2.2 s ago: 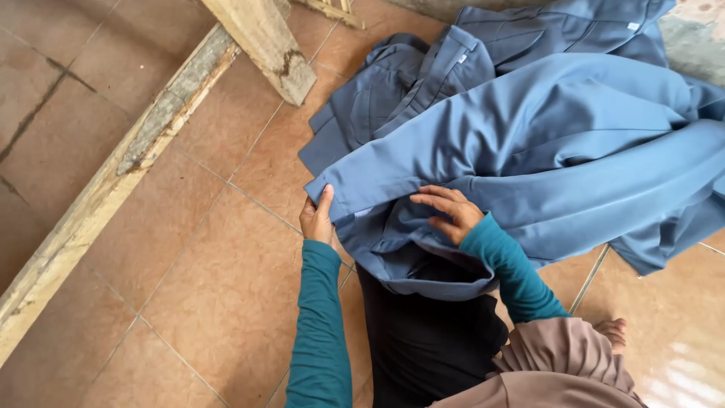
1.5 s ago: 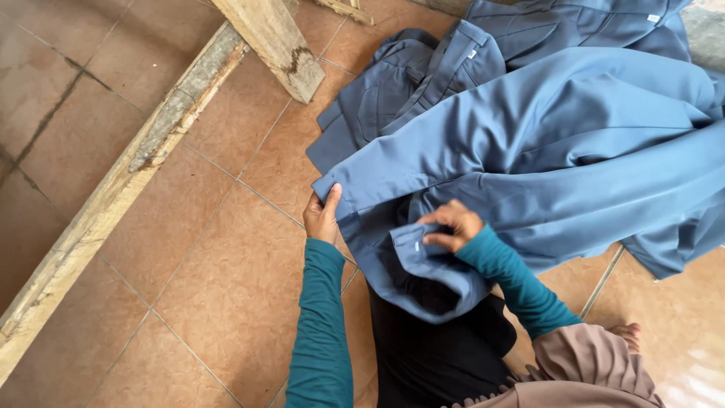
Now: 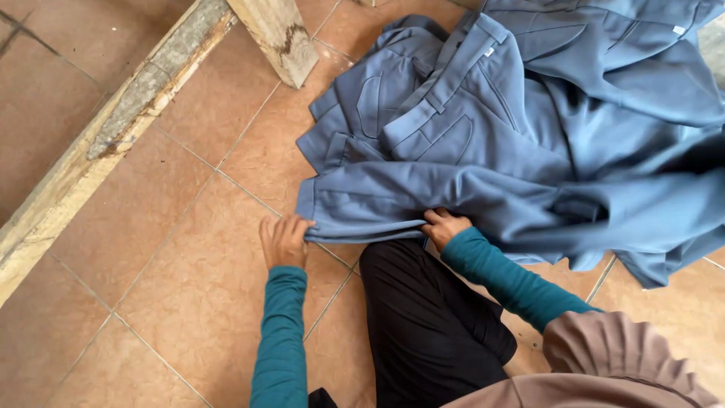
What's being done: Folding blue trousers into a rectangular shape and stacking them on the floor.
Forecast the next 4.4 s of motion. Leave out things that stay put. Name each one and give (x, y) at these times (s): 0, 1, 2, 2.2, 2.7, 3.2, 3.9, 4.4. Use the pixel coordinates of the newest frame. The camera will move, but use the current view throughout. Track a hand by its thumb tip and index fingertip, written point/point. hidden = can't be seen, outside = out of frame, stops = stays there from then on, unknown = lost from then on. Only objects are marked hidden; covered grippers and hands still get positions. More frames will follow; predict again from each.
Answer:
blue trousers: (510, 210) (331, 239) (262, 280) (226, 324) (200, 358) (197, 359) (176, 372) (194, 376)
left hand: (302, 228)/(310, 225) (264, 335)/(279, 331) (179, 356)/(220, 343) outside (233, 351)/(263, 336) (197, 373)/(225, 366) (181, 403)/(197, 383) outside/(193, 403)
right hand: (430, 234)/(429, 231) (278, 299)/(282, 291) (293, 311)/(292, 314) (290, 319)/(293, 322) (272, 325)/(263, 340) (313, 289)/(301, 257) (268, 252)/(263, 252) (317, 293)/(311, 276)

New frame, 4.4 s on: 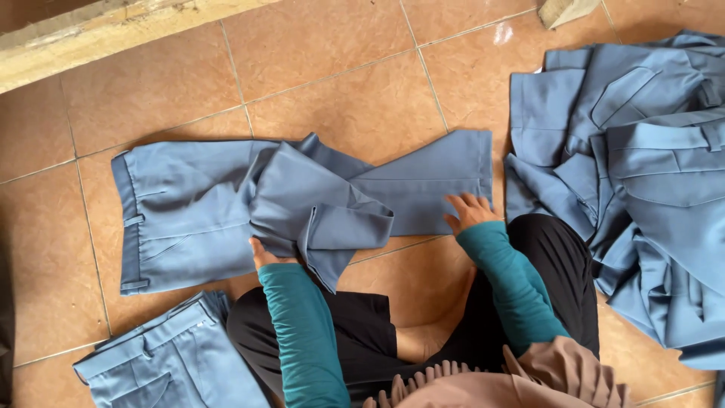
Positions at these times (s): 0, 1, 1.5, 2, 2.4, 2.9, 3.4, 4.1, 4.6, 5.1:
blue trousers: (297, 206) (290, 198) (305, 196) (302, 194) (289, 200) (304, 194) (343, 196) (353, 184) (419, 170) (360, 184)
left hand: (247, 227)/(270, 226) (263, 220)/(280, 224) (264, 214)/(286, 210) (229, 223)/(247, 222) (245, 228)/(264, 250) (272, 222)/(275, 240) (345, 157)/(349, 150) (347, 126)/(345, 123) (426, 192)/(423, 182) (413, 183)/(416, 176)
right hand: (445, 217)/(448, 199) (348, 234)/(360, 223) (514, 175)/(508, 174) (492, 159)/(511, 129) (454, 190)/(464, 191) (479, 172)/(489, 162) (541, 163)/(550, 161) (546, 161)/(546, 164) (642, 146)/(617, 117) (491, 181)/(490, 139)

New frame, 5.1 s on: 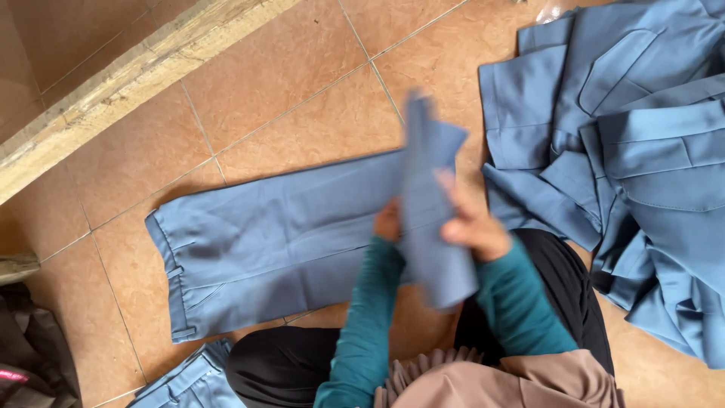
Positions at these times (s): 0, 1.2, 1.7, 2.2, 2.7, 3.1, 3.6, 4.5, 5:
blue trousers: (328, 232) (311, 234) (305, 229) (311, 237) (301, 232) (299, 231) (306, 232) (379, 246) (356, 234)
left hand: (397, 208)/(402, 198) (311, 236)/(292, 223) (317, 234)/(296, 220) (312, 164)/(291, 131) (318, 238)/(300, 226) (318, 237)/(301, 225) (319, 253)/(302, 237) (437, 306)/(416, 267) (452, 304)/(450, 298)
right hand: (444, 231)/(441, 179) (453, 188)/(457, 183) (427, 274)/(430, 249) (460, 256)/(456, 223) (470, 238)/(469, 227) (476, 239)/(471, 228) (456, 189)/(463, 187) (434, 209)/(451, 200) (385, 264)/(386, 240)

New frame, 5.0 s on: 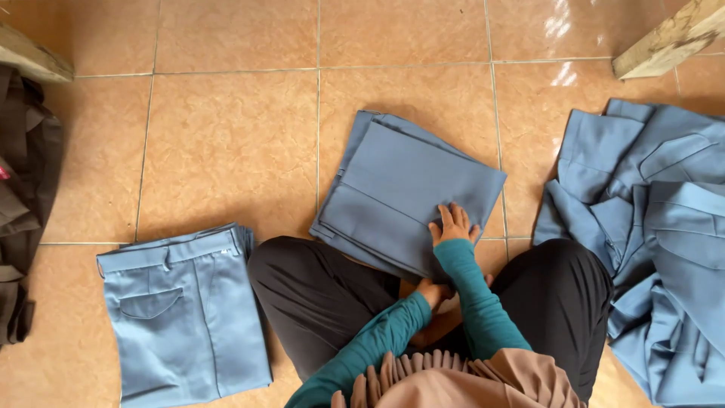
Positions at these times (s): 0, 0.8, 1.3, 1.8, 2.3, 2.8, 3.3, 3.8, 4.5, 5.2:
blue trousers: (406, 195) (426, 190) (419, 185) stops
left hand: (457, 290)/(454, 286) (358, 217)/(353, 195) (400, 205)/(391, 183) (395, 206)/(388, 185) (398, 206)/(394, 184) (398, 199)/(393, 177) (396, 201)/(390, 179) stops
right hand: (431, 226)/(440, 207) (458, 207)/(469, 187) (450, 209)/(461, 186) (396, 212)/(401, 186) (408, 203)/(420, 174) (466, 138)/(481, 116) (363, 174)/(352, 154) (410, 177)/(406, 154) (438, 205)/(451, 183) (474, 208)/(493, 190)

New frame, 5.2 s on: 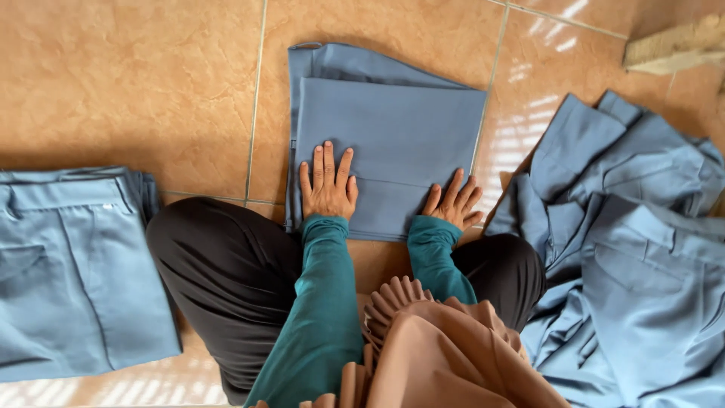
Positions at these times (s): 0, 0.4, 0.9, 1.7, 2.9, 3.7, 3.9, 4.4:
blue trousers: (381, 144) (381, 144) (381, 144) (373, 158) (334, 172) (382, 146) (370, 142) (365, 137)
left hand: (352, 176)/(350, 148) (352, 178)/(350, 152) (409, 202)/(413, 175) (301, 177)/(270, 149) (399, 189)/(333, 141) (310, 188)/(272, 181) (299, 191)/(252, 179) (272, 133)/(266, 123)
right hand: (435, 188)/(460, 172) (433, 189)/(458, 172) (433, 190)/(459, 173) (434, 197)/(461, 179) (386, 214)/(408, 188) (420, 209)/(449, 185) (420, 207)/(432, 188) (431, 166)/(436, 165)

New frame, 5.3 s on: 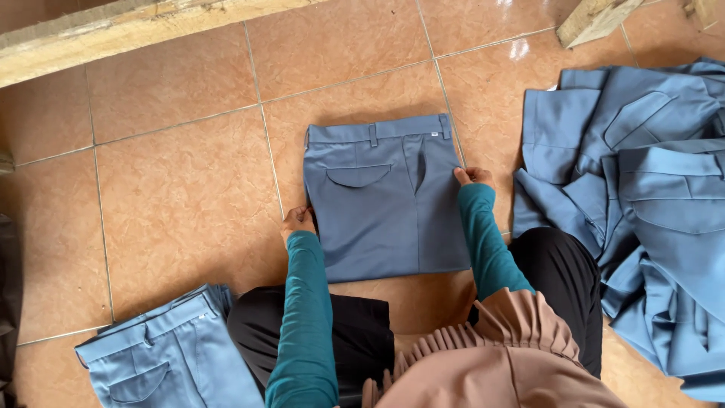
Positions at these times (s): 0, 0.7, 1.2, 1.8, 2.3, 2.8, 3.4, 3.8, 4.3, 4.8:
blue trousers: (385, 198) (383, 196) (383, 196) (383, 196) (383, 196) (383, 196) (384, 195) (382, 197) (384, 205) (381, 223)
left hand: (307, 210)/(305, 209) (378, 203)/(369, 181) (410, 226)/(397, 201) (385, 238)/(374, 216) (397, 241)/(388, 217) (443, 237)/(465, 223) (454, 229)/(459, 231) (453, 231)/(457, 233) (425, 261)/(424, 273) (402, 287)/(388, 283)
right hand: (454, 170)/(461, 173) (422, 183)/(434, 163) (424, 183)/(435, 162) (380, 235)/(385, 206) (472, 223)/(468, 213) (461, 246)/(463, 245) (455, 255)/(459, 252) (449, 261)/(456, 253) (445, 278)/(448, 260) (457, 204)/(459, 216)

